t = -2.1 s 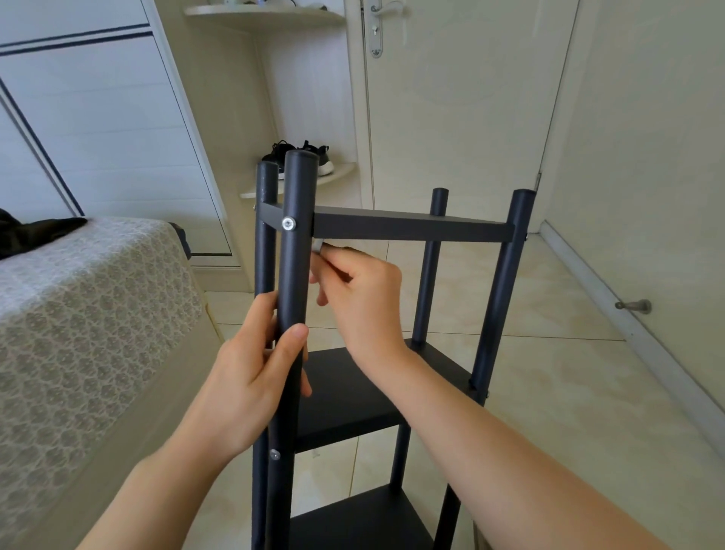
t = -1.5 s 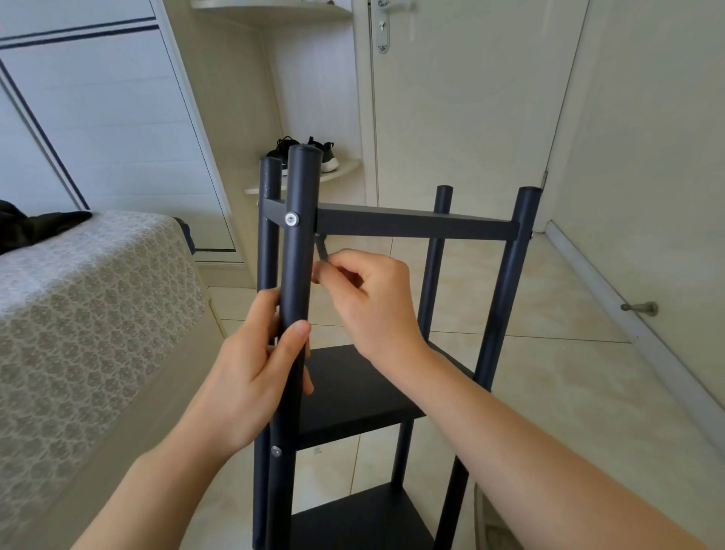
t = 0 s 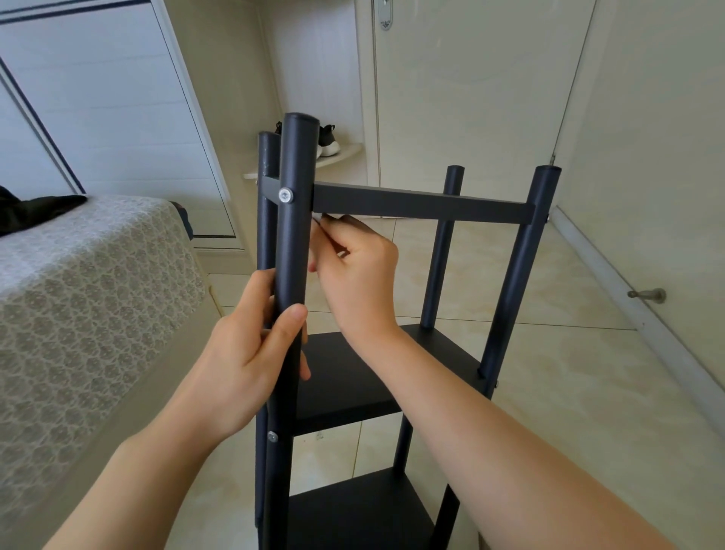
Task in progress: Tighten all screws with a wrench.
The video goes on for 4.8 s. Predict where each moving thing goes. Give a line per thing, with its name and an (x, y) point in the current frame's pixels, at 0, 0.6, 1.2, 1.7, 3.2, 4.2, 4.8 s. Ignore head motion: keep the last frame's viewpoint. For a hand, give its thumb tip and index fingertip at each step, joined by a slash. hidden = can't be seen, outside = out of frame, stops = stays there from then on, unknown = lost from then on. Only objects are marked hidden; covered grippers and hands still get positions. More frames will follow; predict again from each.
black three-tier shelf rack: (346, 380) (379, 381) (358, 375) (336, 365) (291, 377) (424, 425) (410, 419)
small silver wrench: (317, 219) (447, 279) (503, 281) (454, 272) (373, 274) (447, 203) (420, 233)
left hand: (301, 298)/(304, 302) (302, 318)/(301, 295) (264, 303)/(267, 269) (223, 281)/(220, 259) (417, 387)/(414, 371) (425, 364)/(415, 316) (375, 312)/(375, 320)
right hand: (317, 221)/(311, 243) (439, 296)/(430, 304) (491, 296)/(489, 299) (439, 290)/(434, 290) (370, 300)/(366, 302) (433, 228)/(413, 235) (411, 262)/(400, 272)

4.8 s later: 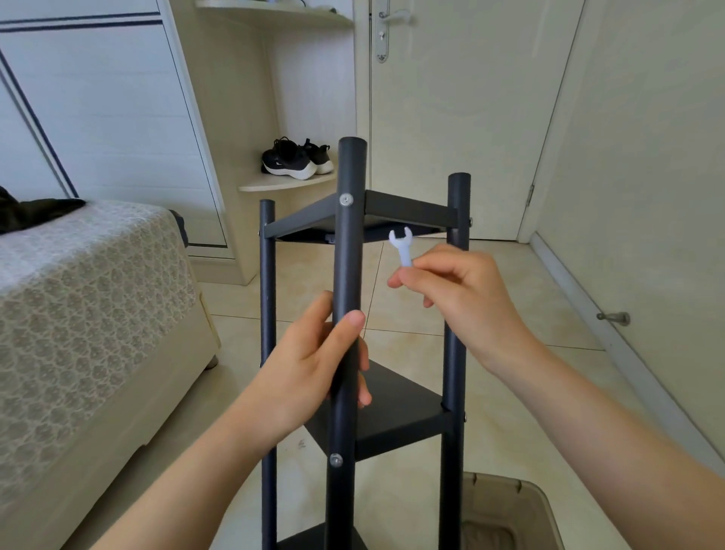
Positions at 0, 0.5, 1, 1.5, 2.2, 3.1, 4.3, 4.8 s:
black three-tier shelf rack: (389, 408) (374, 406) (368, 402) (359, 400) (354, 398) (362, 401) stops
small silver wrench: (403, 249) (362, 237) (358, 230) (335, 228) (336, 241) (352, 231) (355, 237) (359, 232)
left hand: (362, 314)/(361, 324) (345, 312)/(346, 315) (337, 313)/(335, 324) (319, 310)/(324, 318) (316, 309)/(320, 314) (326, 313)/(325, 319) (329, 313)/(331, 318) (326, 315)/(325, 320)
right hand: (395, 274)/(385, 282) (356, 256)/(352, 281) (354, 236)/(346, 269) (328, 235)/(321, 246) (331, 255)/(329, 282) (347, 235)/(343, 262) (351, 249)/(351, 284) (357, 241)/(360, 279)

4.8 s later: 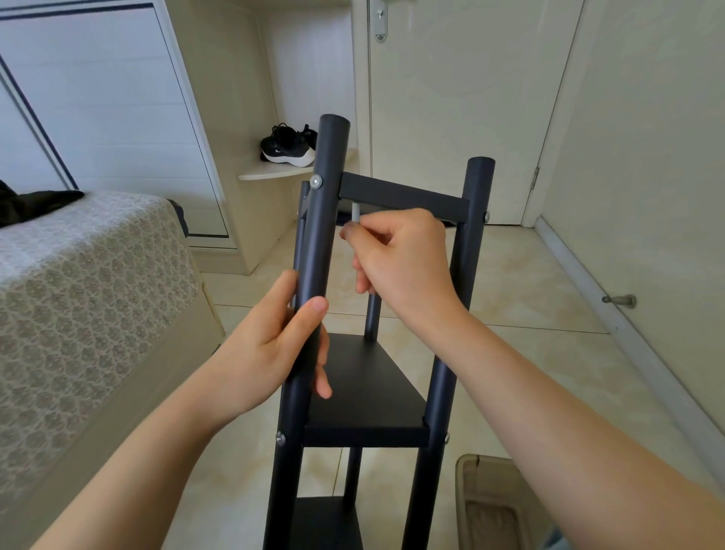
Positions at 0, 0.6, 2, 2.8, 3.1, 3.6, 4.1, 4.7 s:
black three-tier shelf rack: (360, 386) (353, 383) (343, 386) (358, 376) (365, 381) (339, 385) (366, 385) (375, 384)
small silver wrench: (356, 214) (337, 208) (445, 259) (442, 232) (444, 237) (400, 241) (379, 235) (385, 229)
left hand: (322, 298)/(322, 305) (317, 301)/(323, 296) (314, 317)/(306, 286) (313, 306)/(297, 292) (314, 303)/(298, 290) (275, 299)/(256, 265) (389, 343)/(381, 311) (390, 360)/(387, 318)
right hand: (354, 223)/(358, 262) (337, 211)/(327, 244) (437, 277)/(424, 289) (434, 253)/(417, 257) (436, 252)/(420, 255) (395, 262)/(376, 268) (375, 255)/(359, 256) (385, 251)/(365, 254)

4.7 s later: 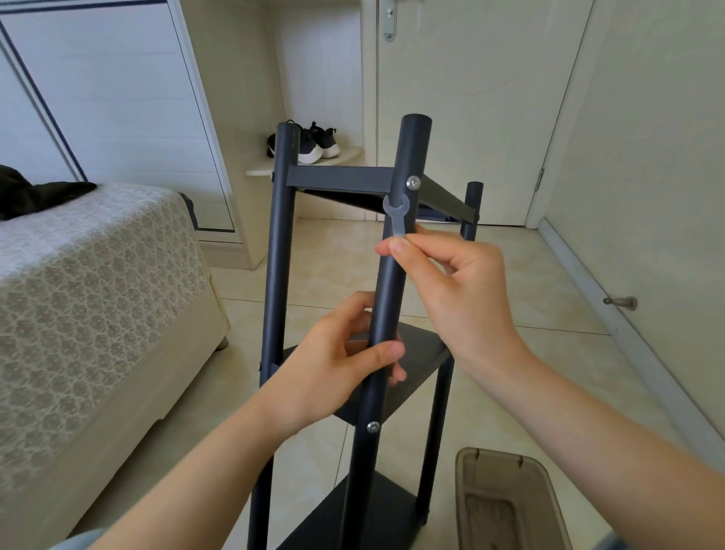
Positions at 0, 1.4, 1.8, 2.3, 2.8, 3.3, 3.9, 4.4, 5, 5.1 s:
black three-tier shelf rack: (385, 369) (371, 354) (370, 356) (358, 360) (366, 357) (368, 359) (351, 360) (353, 360) (363, 361) (360, 362)
small silver wrench: (398, 221) (346, 209) (342, 210) (334, 208) (347, 215) (352, 214) (336, 209) (334, 219) (347, 215) (344, 215)
left hand: (399, 347)/(396, 307) (332, 313)/(321, 301) (335, 316)/(332, 291) (324, 316)/(325, 296) (324, 315)/(321, 295) (328, 315)/(326, 296) (321, 314)/(322, 290) (321, 314)/(325, 284) (320, 316)/(324, 285) (318, 316)/(317, 292)
right hand: (397, 242)/(378, 245) (343, 221)/(350, 253) (337, 218)/(326, 244) (327, 212)/(322, 231) (346, 228)/(338, 245) (348, 227)/(342, 256) (332, 214)/(330, 242) (330, 232)/(331, 256) (343, 225)/(343, 253) (340, 225)/(344, 256)

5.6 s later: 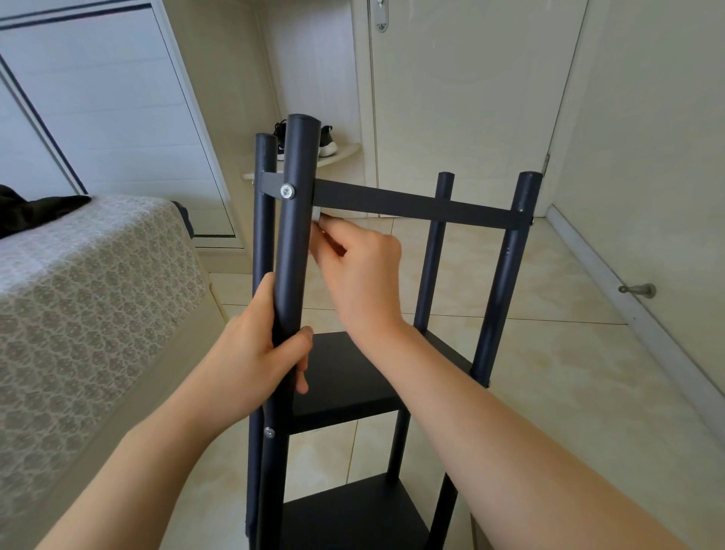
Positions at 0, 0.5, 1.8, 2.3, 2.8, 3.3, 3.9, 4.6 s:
black three-tier shelf rack: (346, 376) (336, 376) (360, 374) (353, 367) (329, 360) (331, 362) (338, 368) (322, 369)
small silver wrench: (316, 215) (304, 215) (490, 273) (472, 270) (439, 273) (433, 267) (422, 254) (379, 244)
left hand: (308, 328)/(308, 300) (298, 328)/(294, 308) (301, 327)/(293, 306) (277, 312)/(265, 294) (233, 293)/(218, 295) (234, 300)/(219, 299) (236, 305)/(219, 298) (241, 327)/(173, 296)
right hand: (314, 224)/(315, 251) (304, 217)/(303, 242) (480, 282)/(473, 281) (460, 284)/(453, 284) (431, 288)/(424, 286) (432, 284)/(420, 288) (418, 273)/(403, 277) (378, 267)/(360, 265)

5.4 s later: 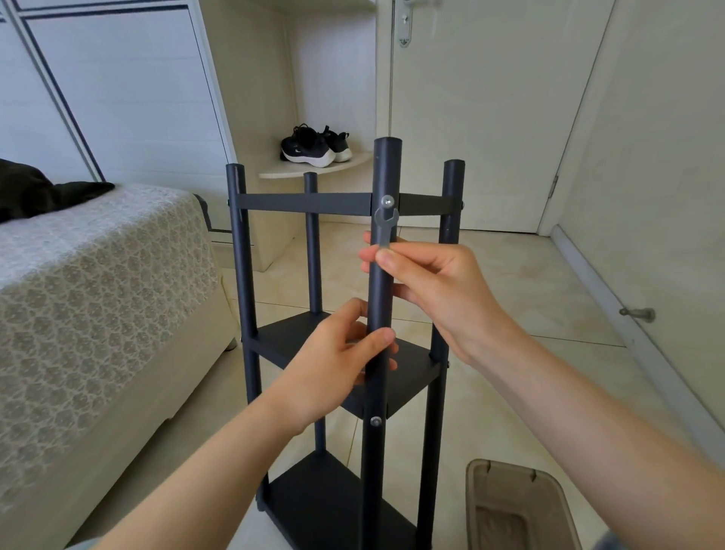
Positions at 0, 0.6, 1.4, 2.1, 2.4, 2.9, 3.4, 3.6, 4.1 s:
black three-tier shelf rack: (351, 361) (382, 374) (376, 373) (357, 369) (353, 369) (347, 368) (342, 367) (338, 367) (334, 367)
small silver wrench: (385, 231) (380, 229) (380, 247) (344, 221) (336, 218) (327, 218) (323, 217) (314, 216) (314, 211)
left hand: (390, 328)/(390, 320) (394, 327)/(390, 302) (359, 301)/(348, 300) (340, 300)/(318, 297) (326, 299)/(311, 299) (321, 301)/(313, 291) (314, 302)/(306, 291) (311, 303)/(306, 289) (314, 301)/(311, 286)
right hand: (379, 255)/(362, 248) (377, 254)/(358, 249) (381, 266)/(366, 273) (344, 235)/(332, 244) (335, 227)/(327, 247) (326, 227)/(321, 252) (321, 225)/(314, 248) (314, 221)/(307, 244) (318, 211)/(308, 225)

